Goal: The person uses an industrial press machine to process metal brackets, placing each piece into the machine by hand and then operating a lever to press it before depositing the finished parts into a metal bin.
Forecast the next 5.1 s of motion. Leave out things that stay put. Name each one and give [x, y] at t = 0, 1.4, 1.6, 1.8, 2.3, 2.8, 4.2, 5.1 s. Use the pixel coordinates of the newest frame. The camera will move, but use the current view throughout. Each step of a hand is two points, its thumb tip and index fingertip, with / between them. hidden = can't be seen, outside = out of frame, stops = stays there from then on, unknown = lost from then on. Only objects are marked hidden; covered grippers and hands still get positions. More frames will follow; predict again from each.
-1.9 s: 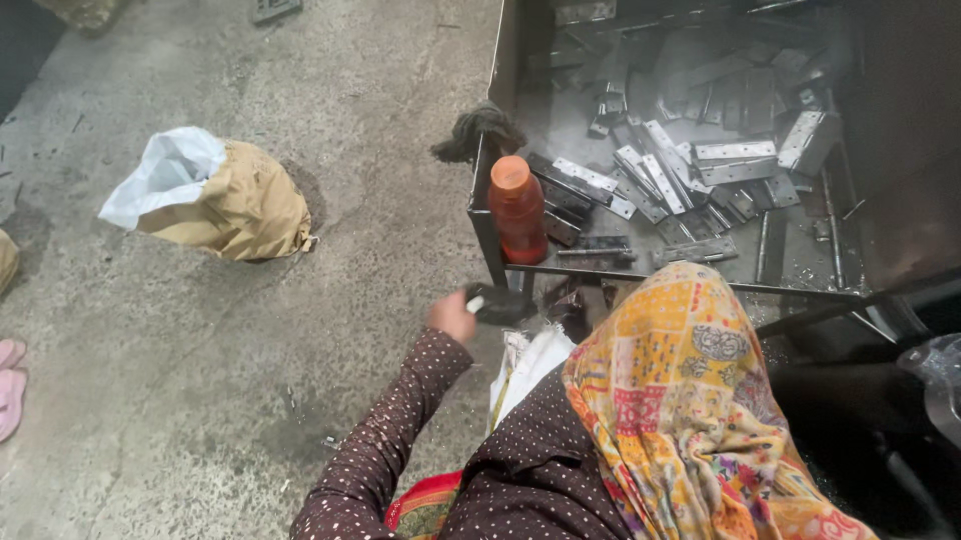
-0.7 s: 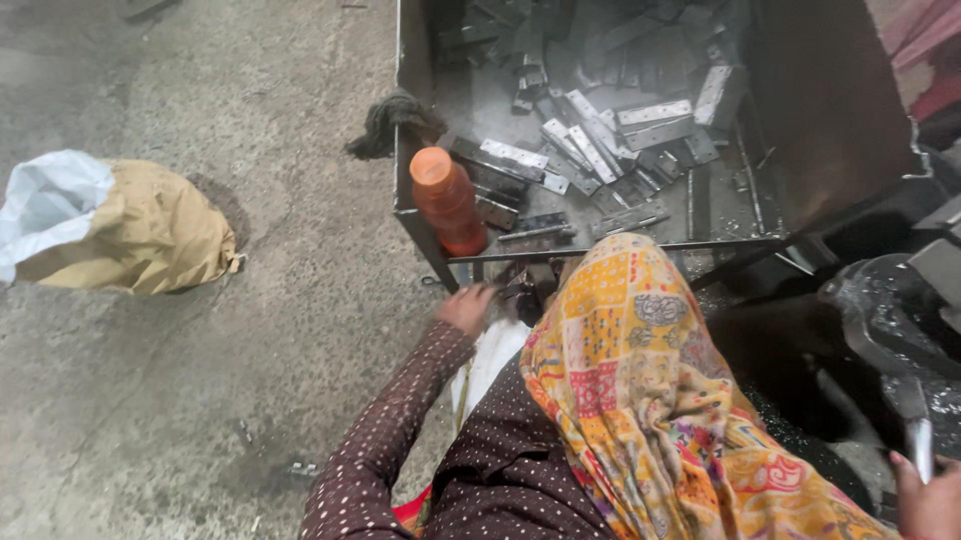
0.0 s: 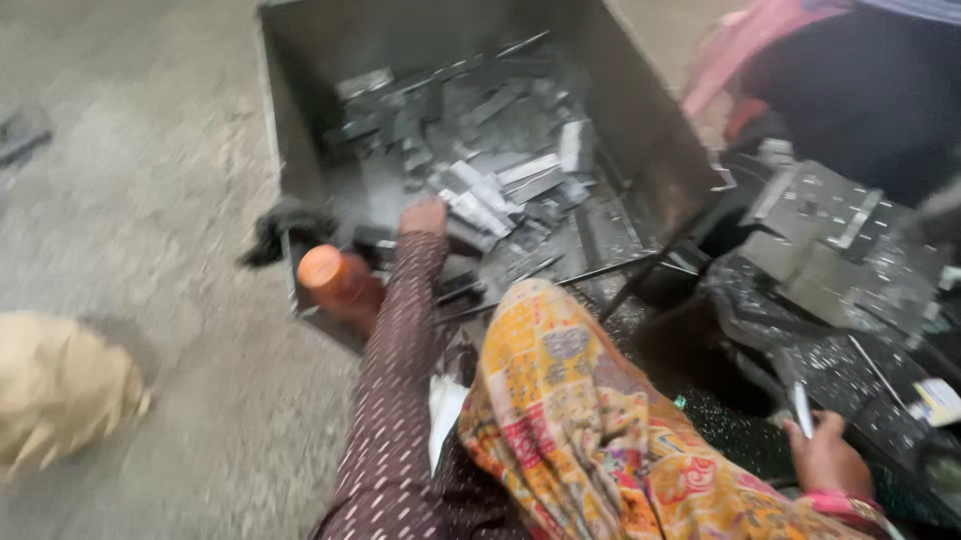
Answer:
bent metal lever handle: [799, 399] [765, 388] [742, 410] [744, 398] [750, 400] [744, 402] [770, 379] [733, 414]
steel hinge bracket: [451, 229] [799, 274] [803, 268] [799, 271] [818, 246] [826, 232] [822, 257] [796, 280]
left hand: [435, 224]/[437, 215] [799, 319]/[788, 287] [785, 321]/[784, 287] [789, 327]/[781, 302] [793, 297]/[788, 283] [797, 279]/[794, 267] [806, 273]/[814, 259] [784, 319]/[782, 289]
right hand: [783, 416]/[820, 417] [763, 425]/[783, 426] [737, 444]/[758, 451] [739, 434]/[761, 438] [739, 437]/[761, 441] [735, 440]/[752, 439] [781, 402]/[800, 408] [727, 443]/[745, 448]

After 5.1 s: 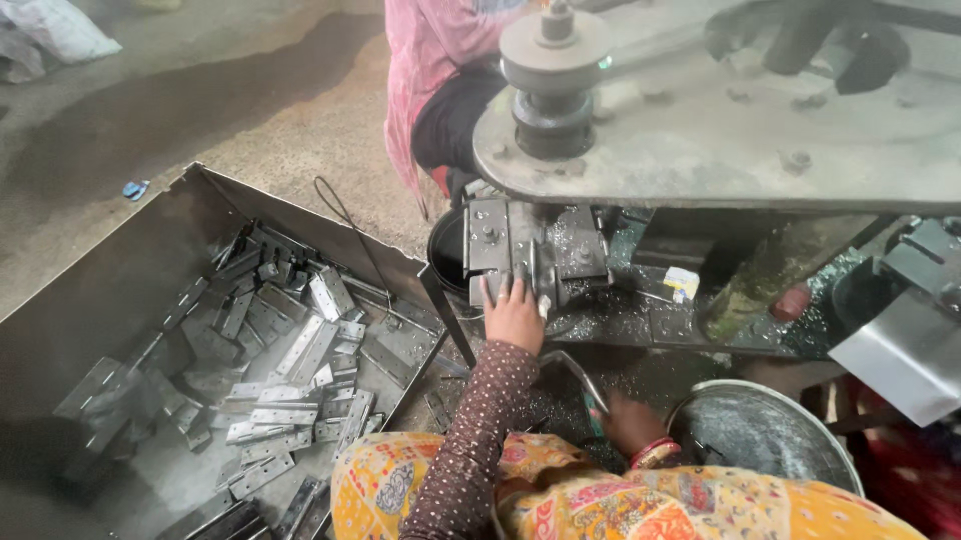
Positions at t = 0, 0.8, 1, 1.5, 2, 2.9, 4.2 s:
bent metal lever handle: [584, 381] [579, 349] [584, 369] [585, 366] [597, 355] [598, 363] hidden
steel hinge bracket: [527, 268] [521, 248] [524, 232] [519, 221] [438, 301] hidden hidden
left hand: [540, 301]/[526, 280] [534, 282]/[527, 269] [534, 269]/[530, 259] [524, 258]/[522, 252] [435, 318]/[434, 299] [253, 440]/[259, 425] [573, 300]/[590, 267]
right hand: [595, 407]/[610, 400] [591, 389]/[608, 371] [594, 397]/[608, 374] [592, 395]/[609, 380] [597, 384]/[622, 374] [593, 387]/[615, 374] [615, 375]/[637, 364]

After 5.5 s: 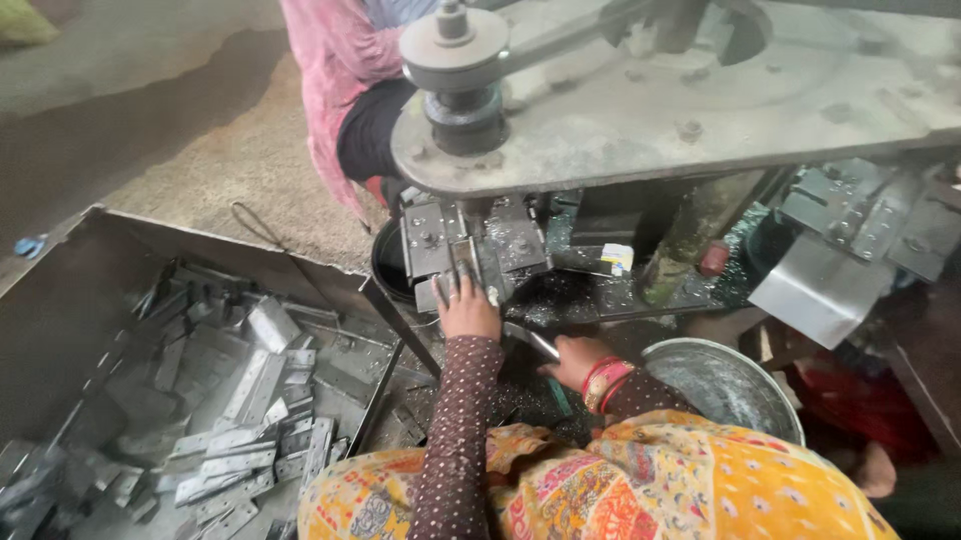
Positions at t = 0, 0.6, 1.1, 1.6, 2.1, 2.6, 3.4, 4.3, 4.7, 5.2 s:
bent metal lever handle: [538, 342] [473, 361] [551, 338] [534, 355] [530, 354] [532, 359] [527, 343] [527, 350] stops
steel hinge bracket: [468, 267] [478, 261] [486, 257] [454, 246] [449, 232] [440, 222] [453, 272] [457, 262] [456, 253] [451, 243]
left hand: [486, 298]/[474, 279] [491, 293]/[480, 264] [494, 292]/[483, 272] [467, 281]/[458, 266] [462, 273]/[456, 256] [452, 255]/[450, 248] [459, 279]/[452, 277] [478, 293]/[462, 280] [466, 289]/[458, 274] [465, 281]/[456, 268]
right hand: [541, 370]/[564, 356] [588, 389]/[603, 385] [568, 369]/[579, 363] [546, 380]/[561, 368] [546, 385]/[561, 374] [544, 386]/[562, 379] [541, 350]/[549, 329] [551, 377]/[556, 366] [543, 376]/[557, 362] [541, 378]/[554, 363]

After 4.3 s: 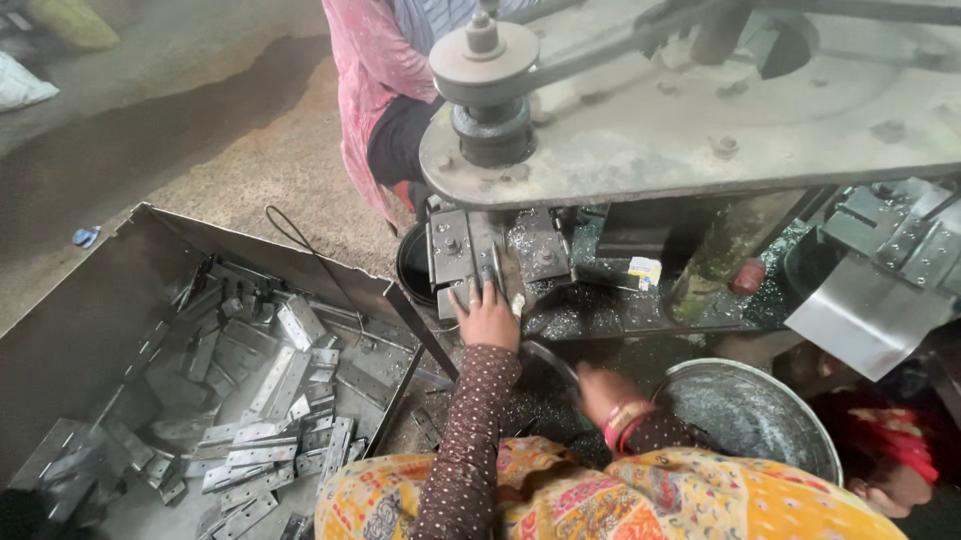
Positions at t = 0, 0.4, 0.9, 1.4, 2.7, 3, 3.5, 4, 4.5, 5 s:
steel hinge bracket: [493, 272] [492, 263] [488, 253] [490, 232] hidden hidden hidden hidden hidden hidden
steel hinge bracket: hidden hidden hidden hidden hidden [289, 456] [409, 326] [497, 292] [500, 263] [497, 250]
left hand: [513, 304]/[497, 290] [500, 300]/[493, 284] [500, 291]/[491, 278] [500, 273]/[494, 259] [292, 486]/[275, 464] [293, 453]/[293, 446] [380, 320]/[368, 291] [526, 327]/[494, 305] [516, 306]/[503, 286] [513, 291]/[501, 273]
right hand: [582, 394]/[588, 384] [574, 392]/[588, 379] [571, 395]/[586, 380] [574, 390]/[589, 370] [573, 357]/[585, 347] [582, 369]/[592, 357] [565, 371]/[576, 360] [573, 385]/[584, 364] [587, 398]/[599, 388] [588, 396]/[599, 378]

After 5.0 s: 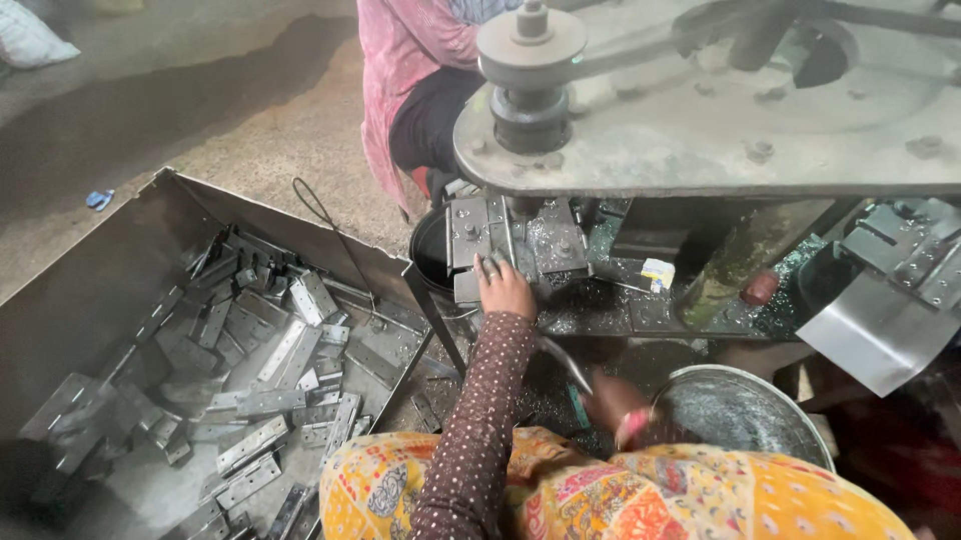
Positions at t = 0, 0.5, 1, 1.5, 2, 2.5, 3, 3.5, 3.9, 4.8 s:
steel hinge bracket: [505, 245] [503, 239] [498, 232] [508, 259] [504, 289] [506, 276] [508, 265] [508, 261] [503, 258] [499, 245]
left hand: [518, 286]/[507, 268] [514, 271]/[506, 256] [504, 261]/[502, 255] [517, 302]/[512, 284] [507, 298]/[504, 292] [493, 302]/[476, 279] [522, 301]/[510, 285] [525, 306]/[511, 289] [514, 292]/[504, 277] [515, 285]/[507, 270]
right hand: [583, 396]/[595, 379] [578, 398]/[594, 386] [575, 395]/[593, 385] [572, 368]/[592, 350] [574, 371]/[590, 347] [575, 387]/[594, 372] [572, 392]/[588, 382] [576, 393]/[589, 380] [568, 385]/[588, 369] [568, 402]/[587, 384]

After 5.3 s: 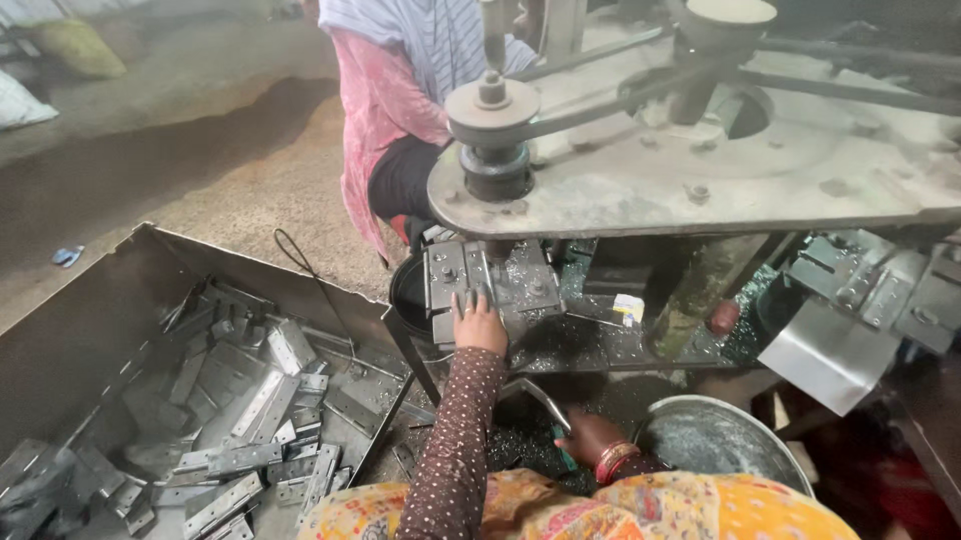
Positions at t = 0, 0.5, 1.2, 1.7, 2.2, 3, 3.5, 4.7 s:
steel hinge bracket: hidden hidden hidden [301, 443] [416, 322] [504, 333] [495, 309] [486, 298]
left hand: [496, 319]/[489, 309] [493, 314]/[490, 310] [285, 444]/[268, 421] [296, 449]/[290, 449] [427, 348]/[424, 328] [521, 362]/[503, 334] [505, 339]/[494, 326] [502, 337]/[490, 323]
right hand: [558, 441]/[569, 421] [568, 451]/[583, 445] [571, 399]/[577, 382] [572, 406]/[579, 391] [558, 409]/[564, 392] [564, 413]/[570, 393] [569, 442]/[583, 420] [568, 457]/[579, 444]

